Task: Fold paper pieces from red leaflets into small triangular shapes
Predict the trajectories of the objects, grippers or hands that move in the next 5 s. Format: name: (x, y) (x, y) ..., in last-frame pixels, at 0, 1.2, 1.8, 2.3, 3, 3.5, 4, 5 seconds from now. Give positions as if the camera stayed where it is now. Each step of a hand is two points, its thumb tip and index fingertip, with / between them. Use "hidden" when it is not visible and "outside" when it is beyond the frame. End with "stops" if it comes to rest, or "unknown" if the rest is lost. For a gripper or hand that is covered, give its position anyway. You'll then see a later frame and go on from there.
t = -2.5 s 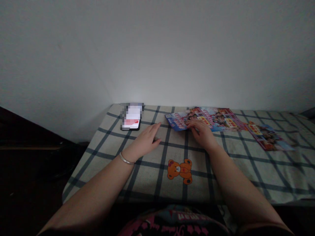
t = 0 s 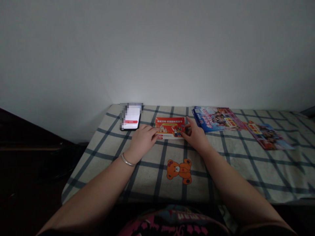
red and blue printed leaflet: (170, 128) (170, 129) (170, 129) (168, 130) (171, 132) (175, 134) (176, 136) (174, 136)
left hand: (157, 135)/(160, 130) (164, 142)/(165, 141) (163, 141)/(164, 140) (163, 138)/(163, 139) (160, 138)/(163, 136) (163, 143)/(167, 143) (162, 147)/(167, 145) (166, 140)/(168, 129)
right hand: (183, 132)/(185, 117) (179, 139)/(175, 139) (177, 137)/(176, 137) (176, 141)/(173, 137) (181, 140)/(179, 141) (184, 140)/(183, 142) (182, 133)/(181, 135) (178, 132)/(178, 132)

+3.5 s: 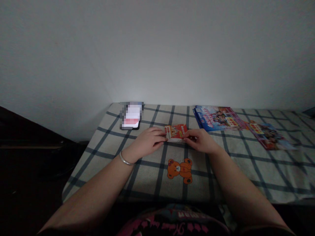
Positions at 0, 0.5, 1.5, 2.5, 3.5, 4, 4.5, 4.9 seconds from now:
red and blue printed leaflet: (176, 133) (176, 136) (175, 136) (173, 138) stops
left hand: (163, 143)/(167, 142) (163, 146)/(168, 145) (167, 139)/(169, 129) (167, 137)/(167, 130) (164, 133)/(165, 133) (165, 134)/(167, 130) (163, 132)/(165, 130) (163, 132)/(163, 129)
right hand: (185, 140)/(183, 142) (183, 132)/(182, 134) (179, 131)/(179, 131) (176, 132)/(176, 133) (176, 133)/(178, 130) (176, 132)/(176, 131) stops

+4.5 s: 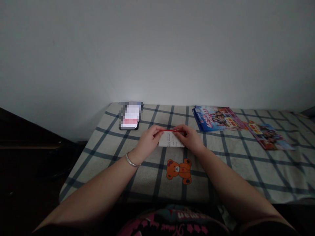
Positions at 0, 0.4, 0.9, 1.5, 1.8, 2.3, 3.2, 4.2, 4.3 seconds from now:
left hand: (162, 133)/(164, 131) (162, 132)/(163, 129) (160, 130)/(160, 129) (163, 133)/(164, 131) (162, 132)/(162, 132) (162, 130)/(163, 130) (165, 135)/(163, 128) (165, 135)/(163, 138) (165, 134)/(164, 133)
right hand: (175, 133)/(173, 131) (175, 133)/(173, 132) (174, 135)/(171, 132) (177, 131)/(173, 132) (174, 134)/(172, 131) (176, 131)/(174, 130) (175, 133)/(176, 134) (179, 130)/(179, 132) (176, 133)/(177, 135)

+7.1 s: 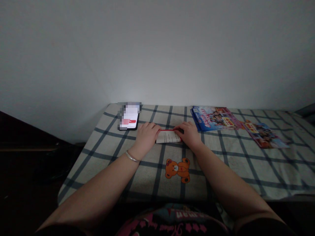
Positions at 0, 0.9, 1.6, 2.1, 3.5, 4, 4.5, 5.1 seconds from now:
left hand: (159, 131)/(160, 131) (159, 132)/(160, 135) (165, 140)/(160, 136) (165, 141)/(161, 136) (167, 142)/(161, 135) (159, 142)/(162, 133) (154, 142)/(163, 134) (159, 145)/(163, 133)
right hand: (176, 131)/(174, 130) (175, 134)/(172, 131) (171, 139)/(172, 133) (170, 142)/(172, 132) (171, 143)/(172, 132) (177, 142)/(177, 130) (179, 142)/(179, 130) (172, 144)/(168, 142)

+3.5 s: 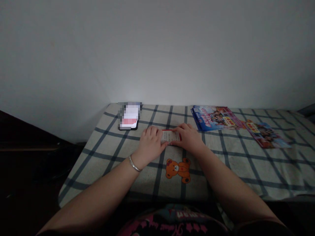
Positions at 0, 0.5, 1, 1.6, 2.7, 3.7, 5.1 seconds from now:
left hand: (167, 142)/(161, 134) (159, 142)/(162, 132) (154, 142)/(163, 134) (160, 145)/(164, 133) (163, 133)/(163, 133) (161, 134)/(161, 136) (164, 138)/(163, 141)
right hand: (171, 142)/(172, 131) (177, 142)/(178, 130) (179, 142)/(179, 130) (173, 144)/(168, 142) (174, 135)/(172, 135) (172, 136)/(171, 137) (172, 138)/(168, 138)

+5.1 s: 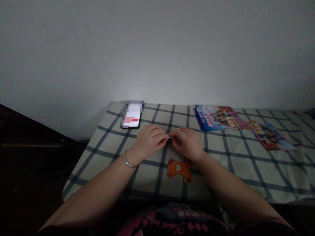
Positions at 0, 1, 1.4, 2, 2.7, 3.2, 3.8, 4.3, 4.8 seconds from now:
red and blue printed leaflet: (168, 136) (169, 130) (166, 125) (168, 130) (168, 131) (170, 128) (170, 129) stops
left hand: (167, 138)/(165, 140) (160, 132)/(159, 134) (157, 129)/(156, 132) (160, 137)/(162, 127) (159, 132)/(164, 122) (162, 134)/(165, 130) (168, 150)/(173, 138) (167, 146)/(171, 136) (165, 148)/(167, 134)
right hand: (174, 138)/(170, 137) (185, 132)/(182, 131) (191, 127)/(188, 126) (179, 134)/(177, 127) (180, 133)/(176, 124) (183, 130)/(177, 125) (184, 130)/(178, 128) (176, 139)/(172, 136) (182, 134)/(175, 131)

